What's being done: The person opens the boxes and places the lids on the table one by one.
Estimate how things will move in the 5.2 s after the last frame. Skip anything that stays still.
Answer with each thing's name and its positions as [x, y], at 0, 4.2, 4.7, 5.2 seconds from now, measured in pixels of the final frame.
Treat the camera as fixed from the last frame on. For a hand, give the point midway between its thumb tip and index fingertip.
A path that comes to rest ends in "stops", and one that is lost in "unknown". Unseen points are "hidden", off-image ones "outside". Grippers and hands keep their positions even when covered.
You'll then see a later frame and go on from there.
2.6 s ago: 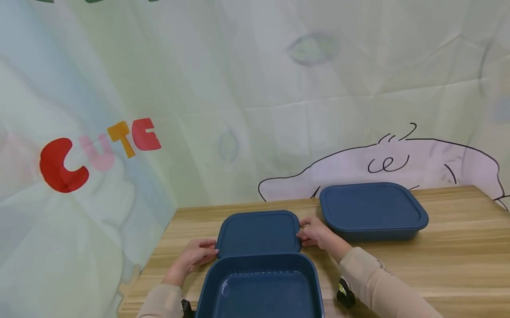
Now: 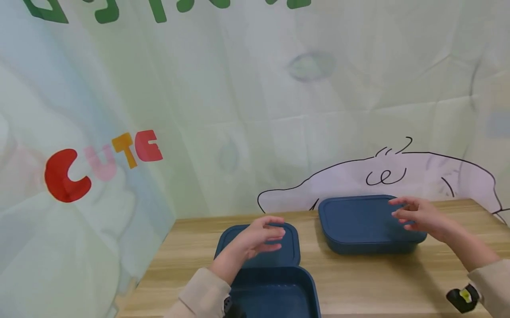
large blue lid: [370, 218] [385, 235] [390, 242] [396, 254]
large blue box: [371, 246] [386, 268] [391, 277] [397, 290]
left hand: [275, 224] [315, 224] [322, 234] [326, 244]

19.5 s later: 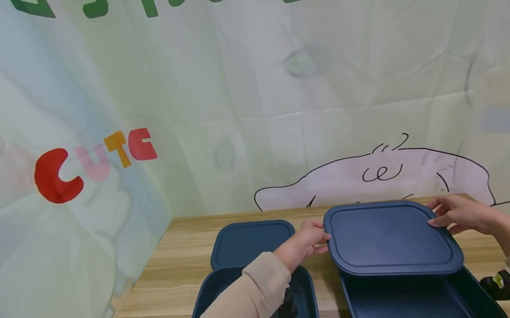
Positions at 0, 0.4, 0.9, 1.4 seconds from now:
large blue lid: [392, 237] [389, 234] [386, 230] [382, 226]
right hand: [413, 216] [409, 212] [404, 210] [401, 206]

